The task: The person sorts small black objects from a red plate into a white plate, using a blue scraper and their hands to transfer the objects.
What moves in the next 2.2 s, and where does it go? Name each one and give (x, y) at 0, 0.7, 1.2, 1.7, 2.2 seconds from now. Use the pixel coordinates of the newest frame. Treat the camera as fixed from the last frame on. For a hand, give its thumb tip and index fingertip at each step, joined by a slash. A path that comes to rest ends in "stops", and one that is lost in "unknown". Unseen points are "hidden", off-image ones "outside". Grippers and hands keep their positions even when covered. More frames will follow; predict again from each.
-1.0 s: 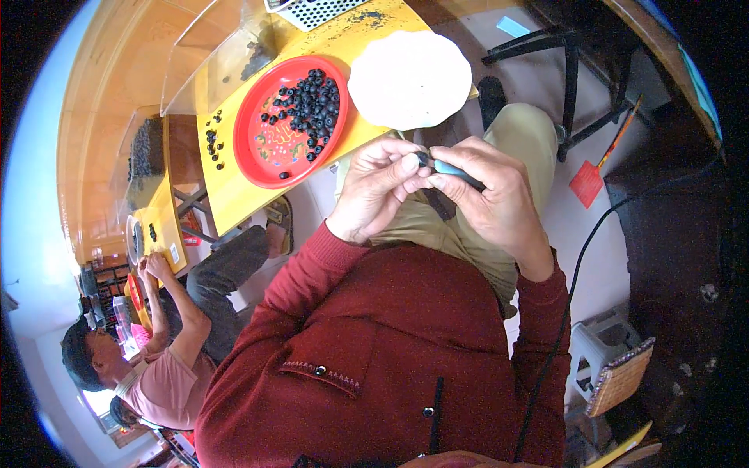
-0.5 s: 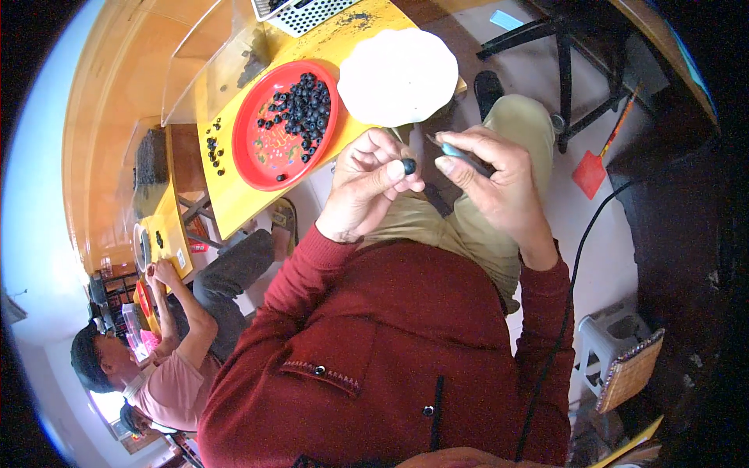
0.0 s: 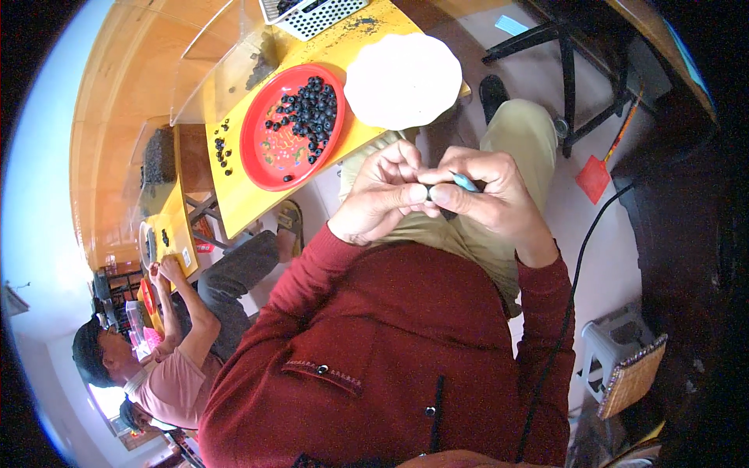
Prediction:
blue scraper: (463, 181) (406, 129) (361, 102) (361, 157) (356, 163)
small black bead: (428, 193) (372, 135) hidden hidden hidden
left hand: (421, 186)/(415, 167) (372, 178)/(376, 179) (367, 223)/(359, 215) (331, 206)/(324, 203) (331, 202)/(327, 202)
right hand: (433, 193)/(427, 185) (369, 150)/(375, 133) (339, 112)/(347, 97) (332, 162)/(350, 168) (330, 146)/(334, 145)

